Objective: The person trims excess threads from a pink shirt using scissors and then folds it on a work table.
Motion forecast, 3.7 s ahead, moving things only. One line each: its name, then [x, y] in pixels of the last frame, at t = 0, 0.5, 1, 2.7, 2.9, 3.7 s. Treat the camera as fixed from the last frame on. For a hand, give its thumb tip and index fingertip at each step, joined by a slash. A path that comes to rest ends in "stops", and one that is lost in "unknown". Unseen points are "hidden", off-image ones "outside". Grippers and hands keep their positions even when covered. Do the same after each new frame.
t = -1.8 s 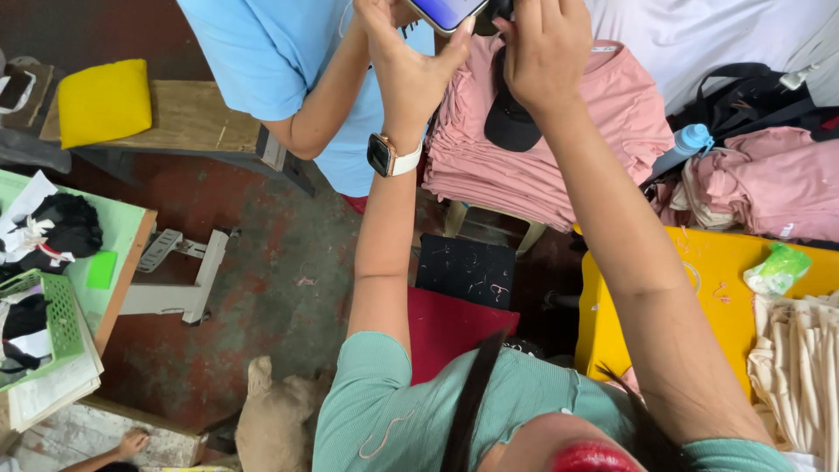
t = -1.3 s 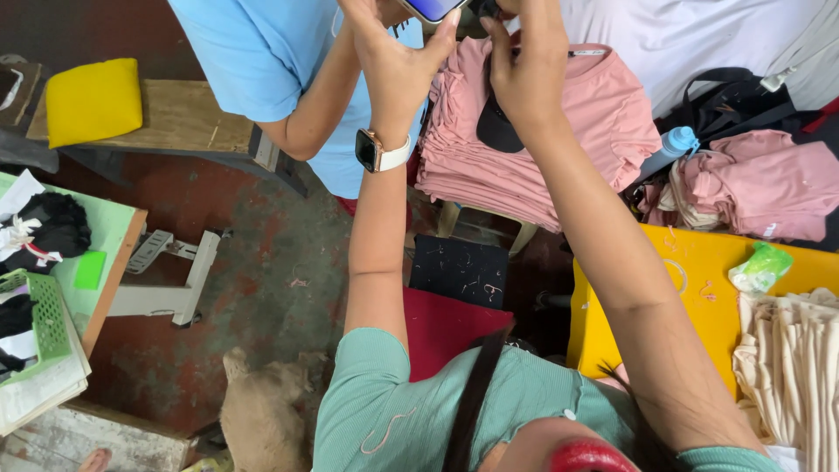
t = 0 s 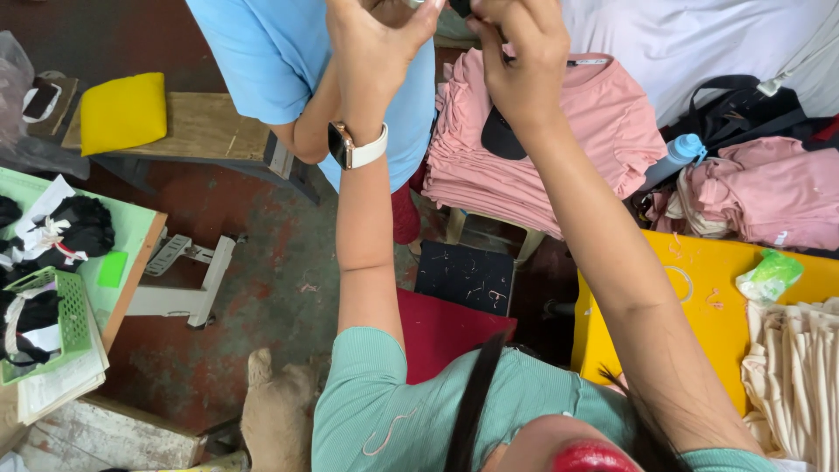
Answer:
smartphone: [419, 3] [407, 6] [396, 12] [639, 247] [694, 327] [723, 338]
left hand: outside [425, 9]/outside [413, 17]/outside [601, 290]/[556, 235] [626, 302]/[638, 279] [717, 309]/[766, 336]
right hand: [481, 11]/[479, 11] [473, 7]/[480, 5] [479, 16]/[466, 34] unknown

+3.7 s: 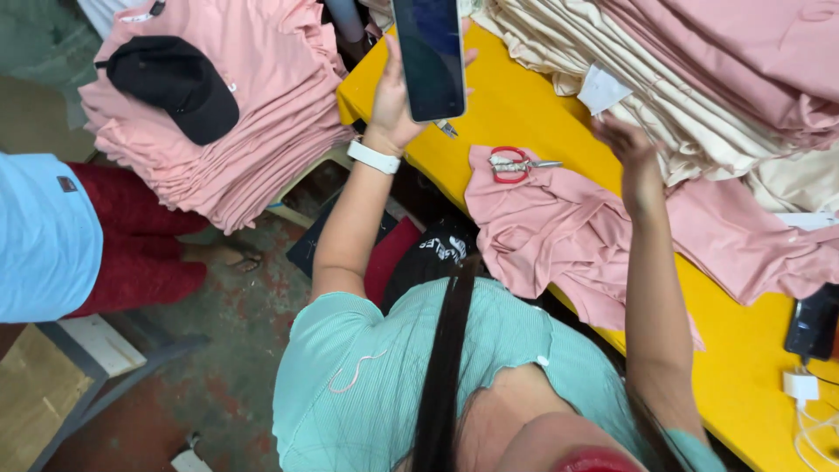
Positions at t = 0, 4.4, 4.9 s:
right hand: [665, 141]/[607, 120] [571, 263]/[572, 249] [572, 262]/[571, 249]

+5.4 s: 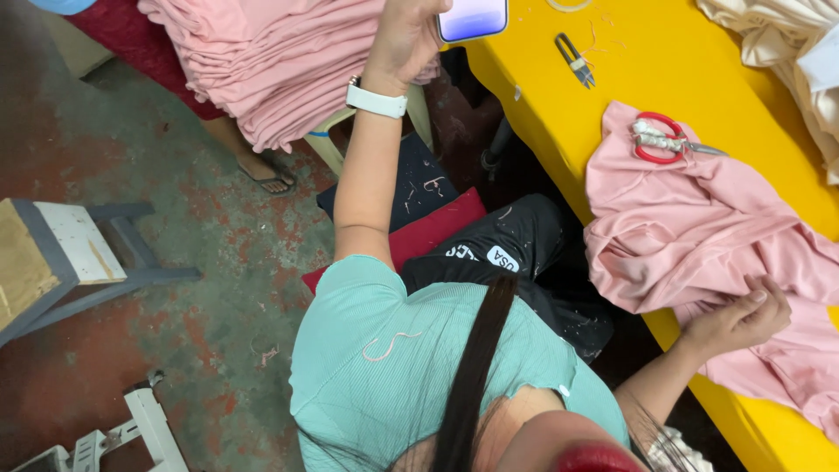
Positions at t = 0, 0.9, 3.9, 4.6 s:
smartphone: [472, 17] [368, 22] hidden outside
left hand: outside [343, 35]/outside unknown

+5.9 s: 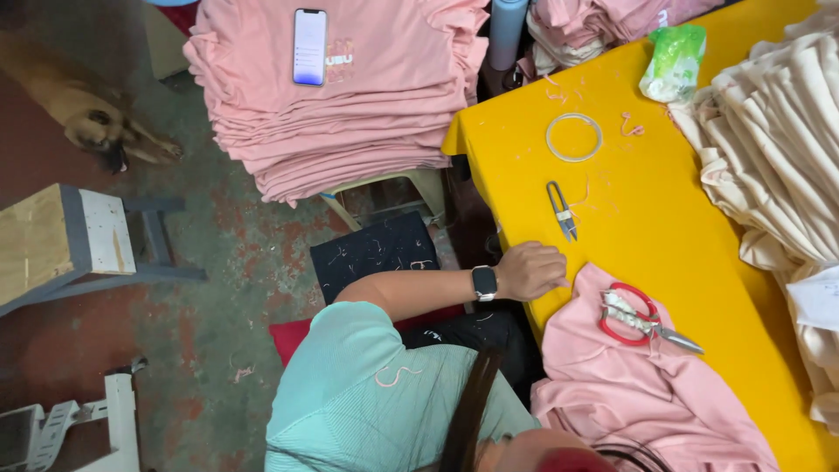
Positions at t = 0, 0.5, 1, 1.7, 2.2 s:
left hand: [570, 289]/[557, 280] [562, 289]/[558, 288] [508, 347]/[513, 341] [438, 259]/[435, 268] [416, 224]/[417, 224]

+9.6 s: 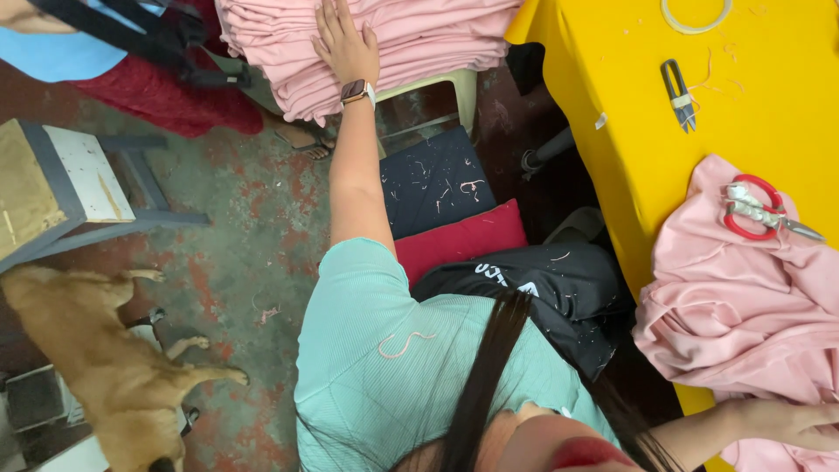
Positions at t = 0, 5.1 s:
left hand: [364, 23]/outside outside

